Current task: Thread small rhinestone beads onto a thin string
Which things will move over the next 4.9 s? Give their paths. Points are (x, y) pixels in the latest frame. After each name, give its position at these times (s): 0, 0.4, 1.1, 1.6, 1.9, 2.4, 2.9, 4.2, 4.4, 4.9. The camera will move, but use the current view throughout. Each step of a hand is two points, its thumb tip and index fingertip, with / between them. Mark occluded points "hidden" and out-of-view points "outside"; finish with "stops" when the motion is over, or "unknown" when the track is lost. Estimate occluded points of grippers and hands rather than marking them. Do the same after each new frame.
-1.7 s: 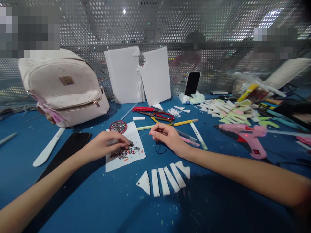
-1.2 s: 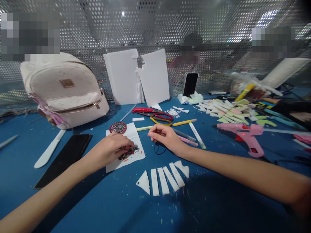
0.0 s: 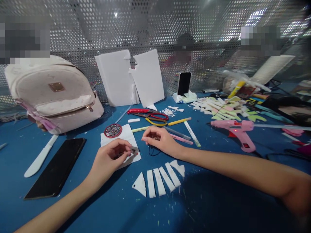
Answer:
thin black string: (154, 151) (153, 152) (154, 152) (154, 153) (154, 153) (154, 154) (155, 154) (153, 149) (154, 144) (151, 148)
small rhinestone bead: (131, 152) (130, 151) (130, 151) (130, 151) (129, 151) (127, 149) (127, 148) (139, 155) hidden hidden
left hand: (131, 151)/(130, 148) (130, 151)/(128, 142) (130, 151)/(127, 142) (129, 150)/(127, 142) (129, 150)/(127, 142) (127, 148)/(125, 140) (126, 147)/(125, 140) (139, 157)/(137, 155) (140, 161)/(141, 165) (112, 133)/(113, 133)
right hand: (142, 139)/(144, 141) (143, 138)/(144, 141) (143, 140)/(145, 143) (143, 140)/(145, 143) (142, 140)/(144, 143) (142, 142)/(144, 144) (142, 143)/(144, 145) (140, 154)/(140, 155) (141, 148)/(141, 150) (140, 144)/(142, 146)

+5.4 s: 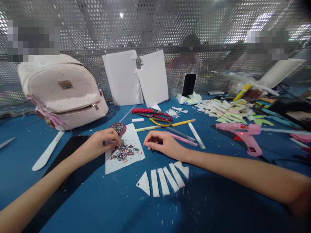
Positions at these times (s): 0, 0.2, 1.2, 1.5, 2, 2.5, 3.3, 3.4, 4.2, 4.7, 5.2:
thin black string: (155, 148) (155, 148) (155, 149) (155, 148) (155, 148) (155, 148) (155, 148) (155, 148) (162, 142) stops
small rhinestone bead: hidden hidden hidden hidden hidden hidden (119, 142) (121, 141) (139, 158) stops
left hand: (119, 143)/(122, 147) (121, 144)/(124, 148) (112, 142)/(120, 150) (114, 140)/(121, 147) (123, 144)/(124, 147) (123, 143)/(123, 148) (120, 141)/(120, 143) (122, 141)/(122, 142) (138, 156)/(137, 147) (139, 157)/(135, 144) (137, 157)/(136, 144)
right hand: (146, 145)/(146, 146) (145, 145)/(146, 146) (145, 145)/(146, 146) (145, 145)/(146, 146) (145, 146)/(146, 147) (145, 145)/(146, 146) (145, 145)/(146, 146) (145, 145)/(146, 146) (151, 139)/(151, 141) stops

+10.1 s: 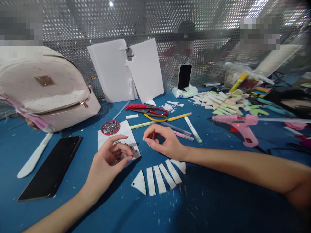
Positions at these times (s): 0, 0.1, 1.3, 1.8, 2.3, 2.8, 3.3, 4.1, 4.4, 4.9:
small rhinestone bead: (133, 156) (132, 155) (134, 157) (136, 159) (136, 159) (135, 158) (133, 157) (131, 154) (129, 152) (126, 149)
left hand: (132, 154)/(127, 138) (131, 153)/(127, 137) (132, 155)/(132, 147) (135, 158)/(135, 148) (134, 158)/(134, 147) (134, 157)/(134, 148) (132, 157)/(128, 160) (129, 154)/(130, 153) (128, 153)/(128, 153) (125, 149)/(124, 149)

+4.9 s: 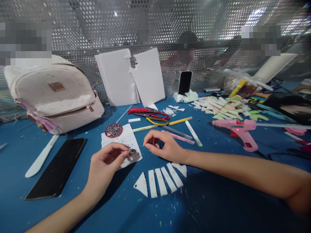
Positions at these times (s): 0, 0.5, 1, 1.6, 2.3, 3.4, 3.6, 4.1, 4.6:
thin black string: (158, 145) (156, 147) (153, 151) (152, 156) (152, 155) (152, 156) (151, 156) (149, 158) (149, 160)
small rhinestone bead: (129, 151) (127, 149) (132, 154) (135, 155) (141, 156) hidden hidden hidden hidden
left hand: (129, 151)/(127, 151) (126, 148)/(124, 149) (130, 154)/(130, 155) (133, 155)/(134, 157) (139, 155)/(140, 156) (139, 154)/(140, 158) (138, 154)/(139, 159) (142, 163)/(143, 167) (144, 188)/(157, 192)
right hand: (146, 146)/(145, 147) (144, 148)/(144, 150) (142, 159)/(139, 154) (142, 168)/(139, 163) (142, 167)/(142, 165) (142, 168)/(141, 164) (142, 162)/(142, 162) (141, 155)/(143, 154) (140, 155)/(143, 154)

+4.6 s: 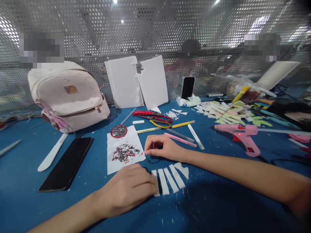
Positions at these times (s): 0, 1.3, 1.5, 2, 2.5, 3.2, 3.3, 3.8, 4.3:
small rhinestone bead: hidden hidden hidden hidden hidden (117, 146) (121, 145) (139, 160) (140, 163)
left hand: (148, 186)/(160, 190) (116, 151)/(115, 154) (115, 151)/(114, 154) (116, 149)/(116, 154) (117, 152)/(116, 155) (118, 146)/(117, 147) (121, 145)/(121, 145) (137, 158)/(137, 153) (139, 161)/(138, 155)
right hand: (144, 155)/(146, 154) (145, 155)/(146, 155) (145, 156)/(146, 155) (145, 156)/(146, 156) (145, 156)/(146, 155) (144, 155)/(146, 155) (144, 155)/(146, 155) (147, 159)/(148, 160) (149, 160)/(149, 161)

